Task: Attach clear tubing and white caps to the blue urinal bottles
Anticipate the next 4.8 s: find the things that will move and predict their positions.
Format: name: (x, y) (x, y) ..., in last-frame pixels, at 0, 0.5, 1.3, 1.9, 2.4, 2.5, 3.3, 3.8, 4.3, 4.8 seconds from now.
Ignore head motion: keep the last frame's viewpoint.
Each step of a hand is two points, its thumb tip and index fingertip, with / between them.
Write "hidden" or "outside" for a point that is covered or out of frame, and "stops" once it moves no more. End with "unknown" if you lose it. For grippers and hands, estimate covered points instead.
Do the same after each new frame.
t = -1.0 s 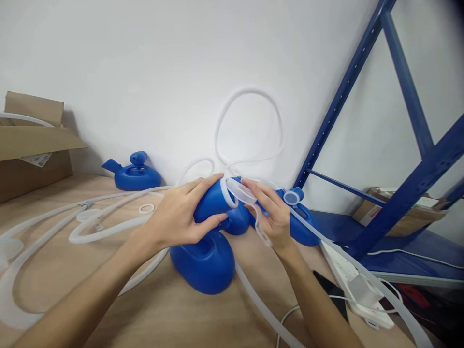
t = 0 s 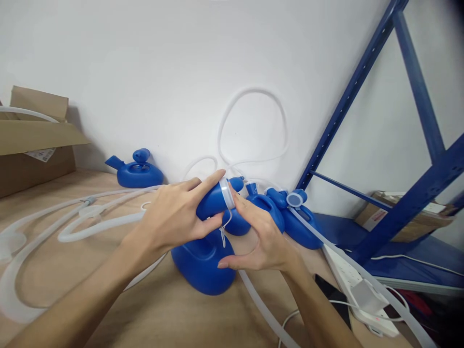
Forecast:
blue funnel spout: (212, 201) (213, 204) (212, 201) (208, 192) (208, 191) (204, 193) (199, 195) (200, 197) (197, 197) (197, 200)
white cap with strap: (228, 193) (228, 197) (226, 189) (223, 178) (220, 174) (216, 178) (212, 188) (214, 184) (214, 189) (215, 194)
clear tubing with connector: (91, 231) (88, 233) (99, 237) (103, 246) (100, 252) (101, 249) (95, 252) (97, 253) (93, 250) (97, 248)
left hand: (219, 208)/(223, 170) (220, 209)/(226, 176) (225, 206)/(229, 173) (221, 194)/(218, 155) (222, 194)/(213, 150) (222, 196)/(214, 159) (224, 201)/(205, 182) (225, 197)/(211, 170) (227, 203)/(211, 172) (224, 209)/(207, 174)
right hand: (218, 262)/(232, 188) (228, 243)/(229, 189) (218, 259)/(233, 182) (228, 219)/(229, 215) (240, 213)/(226, 207) (240, 213)/(226, 208) (236, 218)/(224, 219) (240, 214)/(227, 208) (239, 215)/(225, 213) (230, 213)/(224, 208)

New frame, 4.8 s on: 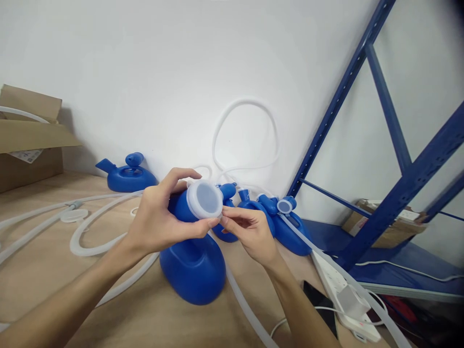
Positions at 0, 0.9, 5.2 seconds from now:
blue urinal bottle: (193, 269) (193, 269) (175, 220)
blue funnel spout: (187, 205) (227, 191) (188, 190)
white cap with strap: (205, 199) (255, 177) (206, 190)
white plastic ring: (136, 212) (136, 212) (102, 188)
left hand: (213, 213)/(198, 180) (222, 222)/(215, 180) (108, 187)/(107, 186)
right hand: (219, 218)/(214, 212) (244, 196)/(242, 198) (173, 249)/(183, 207)

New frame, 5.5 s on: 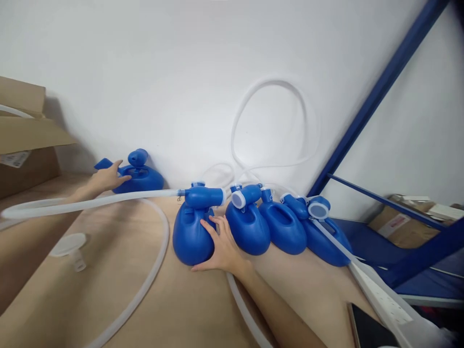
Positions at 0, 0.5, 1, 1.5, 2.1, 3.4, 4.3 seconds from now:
blue urinal bottle: (194, 235) (198, 231) (199, 231) (209, 229) (195, 231) (178, 266) (178, 266)
blue urinal bottle: (139, 181) (141, 180) (142, 179) (143, 226) (197, 343) (205, 301) (201, 299)
blue funnel spout: (138, 158) (138, 158) (145, 159) (154, 190) (192, 276) (215, 226) (210, 220)
white plastic ring: (109, 192) (118, 184) (127, 176) hidden hidden hidden hidden
right hand: (193, 272)/(200, 219) (194, 272)/(201, 219) (195, 269)/(203, 221) (199, 252)/(216, 220) (209, 236)/(202, 223) (219, 222)/(209, 199) (215, 213)/(206, 202)

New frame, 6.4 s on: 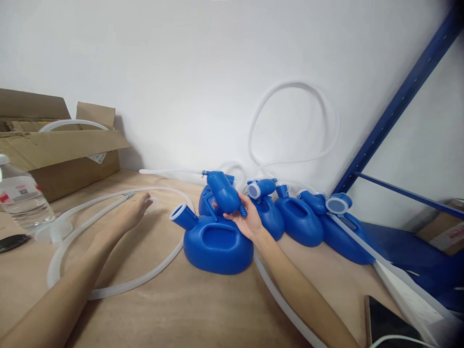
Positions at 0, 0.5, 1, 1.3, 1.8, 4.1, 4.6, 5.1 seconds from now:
blue funnel spout: (224, 192) (224, 195) (219, 205) (209, 212) (194, 222) (216, 194) stops
white plastic ring: hidden hidden (153, 199) (180, 206) (165, 221) (204, 181) stops
clear tubing with connector: (54, 268) (54, 268) (54, 268) (54, 268) (54, 268) (54, 268) (78, 267) (103, 267)
right hand: (235, 191)/(227, 191) (236, 194)/(228, 184) (229, 208)/(224, 189) (219, 213)/(214, 195) (205, 223)/(200, 204) (228, 191)/(223, 187) (227, 193)/(223, 187) (223, 197)/(222, 188)

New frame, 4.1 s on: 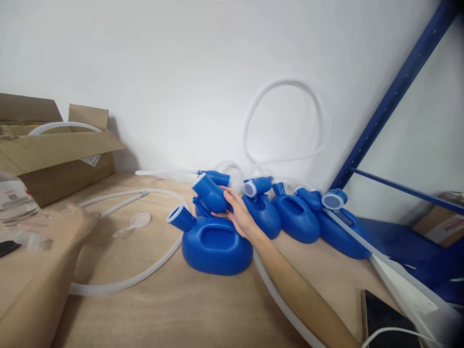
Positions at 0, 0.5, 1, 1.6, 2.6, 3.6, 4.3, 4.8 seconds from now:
clear tubing with connector: (83, 289) (87, 280) (91, 270) (93, 265) (81, 245) (84, 243) stops

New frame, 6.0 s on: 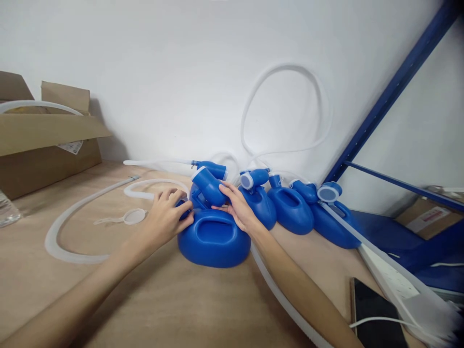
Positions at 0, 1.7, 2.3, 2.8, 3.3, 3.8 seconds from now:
blue funnel spout: (210, 187) (211, 185) (222, 182) (245, 181) (267, 196) (225, 154)
white cap with strap: (134, 217) (139, 215) (84, 190) (215, 166) (237, 189) (199, 159)
white plastic ring: (198, 172) (198, 171) (207, 168) hidden hidden hidden
clear tubing with connector: (51, 242) (37, 251) stops
left hand: (192, 209)/(191, 209) (141, 219)/(141, 203) (117, 192)/(120, 179) (250, 174)/(233, 141) (259, 209)/(257, 145) (231, 160)/(209, 147)
right hand: (218, 184)/(217, 181) (221, 185)/(220, 181) (236, 177)/(229, 172) (256, 175)/(248, 164) (280, 172)/(256, 184) (232, 206)/(238, 178)

